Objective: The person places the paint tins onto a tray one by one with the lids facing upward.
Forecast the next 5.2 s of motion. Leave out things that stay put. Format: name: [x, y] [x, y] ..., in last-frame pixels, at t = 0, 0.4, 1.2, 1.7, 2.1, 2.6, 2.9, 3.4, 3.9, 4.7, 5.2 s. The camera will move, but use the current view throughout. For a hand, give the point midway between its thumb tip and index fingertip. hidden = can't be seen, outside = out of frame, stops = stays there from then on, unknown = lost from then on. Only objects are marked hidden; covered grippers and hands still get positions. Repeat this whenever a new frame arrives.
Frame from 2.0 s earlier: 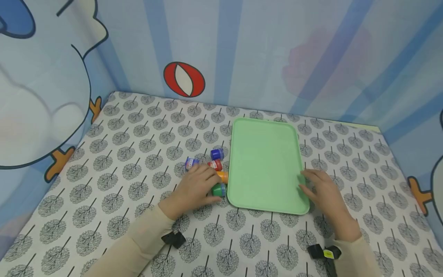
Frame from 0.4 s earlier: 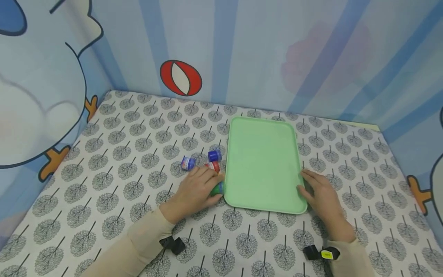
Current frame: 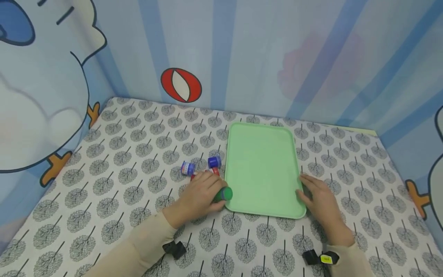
green paint tin: [224, 195] [234, 196] [248, 195] [253, 197] stops
orange paint tin: [215, 183] [215, 183] [215, 183] [215, 183] [215, 183] [215, 183] [215, 183] [215, 183] [215, 183] [219, 193] [219, 194]
left hand: [226, 189] [234, 190] [247, 191] [251, 193] [252, 195] [252, 193] [251, 189] [239, 184] [226, 181] [223, 183] [222, 183]

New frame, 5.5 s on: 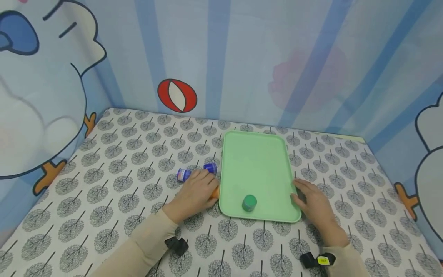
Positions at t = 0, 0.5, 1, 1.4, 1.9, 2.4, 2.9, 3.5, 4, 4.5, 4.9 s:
orange paint tin: [215, 193] [217, 189] [227, 186] [237, 186] [241, 188] [243, 188] stops
left hand: [218, 187] [218, 183] [227, 180] [237, 182] [241, 184] [243, 183] [246, 184] [245, 182] [241, 180] [220, 175] [214, 178]

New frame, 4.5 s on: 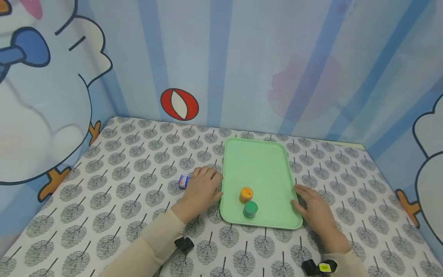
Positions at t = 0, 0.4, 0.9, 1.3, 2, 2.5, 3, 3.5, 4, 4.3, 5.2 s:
red paint tin: hidden [214, 187] [213, 186] [213, 187] [219, 181] [229, 178] [237, 177] [245, 178] [246, 179] stops
left hand: [222, 180] [216, 184] [215, 181] [212, 181] [219, 177] [229, 174] [237, 174] [244, 174] stops

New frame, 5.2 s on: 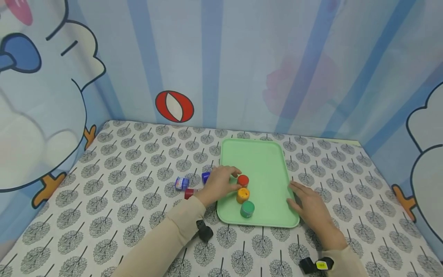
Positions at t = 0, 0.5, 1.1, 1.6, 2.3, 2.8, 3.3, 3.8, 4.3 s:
dark blue paint tin: [206, 177] [206, 177] [206, 177] [206, 177] [206, 177] [209, 175] [207, 174] [212, 171] [220, 167]
left hand: [240, 177] [237, 177] [224, 172] [216, 170] [212, 172] [214, 173] [211, 174] [215, 170] [221, 166]

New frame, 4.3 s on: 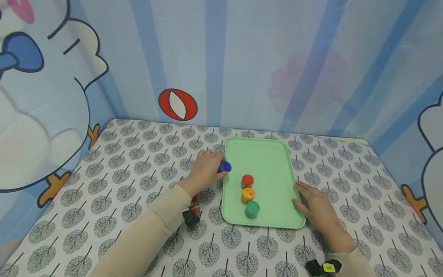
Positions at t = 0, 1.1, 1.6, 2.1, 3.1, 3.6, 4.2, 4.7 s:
dark blue paint tin: [225, 167] [241, 169] [244, 169] stops
left hand: [225, 166] [240, 166] [243, 167] [243, 167] [234, 165] [221, 168] [204, 170] [194, 178]

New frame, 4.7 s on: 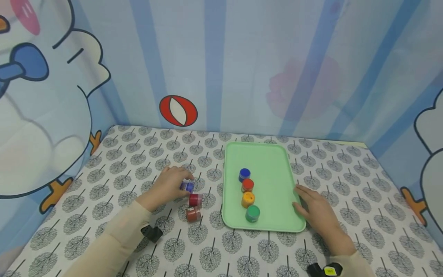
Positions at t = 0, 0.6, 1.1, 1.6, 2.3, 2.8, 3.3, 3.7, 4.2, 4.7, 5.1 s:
blue paint tin with white label: [188, 186] [187, 186] [190, 182] [203, 178] [227, 180] [231, 182] stops
crimson paint tin: [195, 200] [195, 200] [196, 196] [200, 193] hidden hidden [196, 185] stops
left hand: [194, 182] [192, 185] [194, 180] [206, 174] [227, 177] [231, 179] [232, 180] [232, 180] [230, 179] [224, 178] [215, 177]

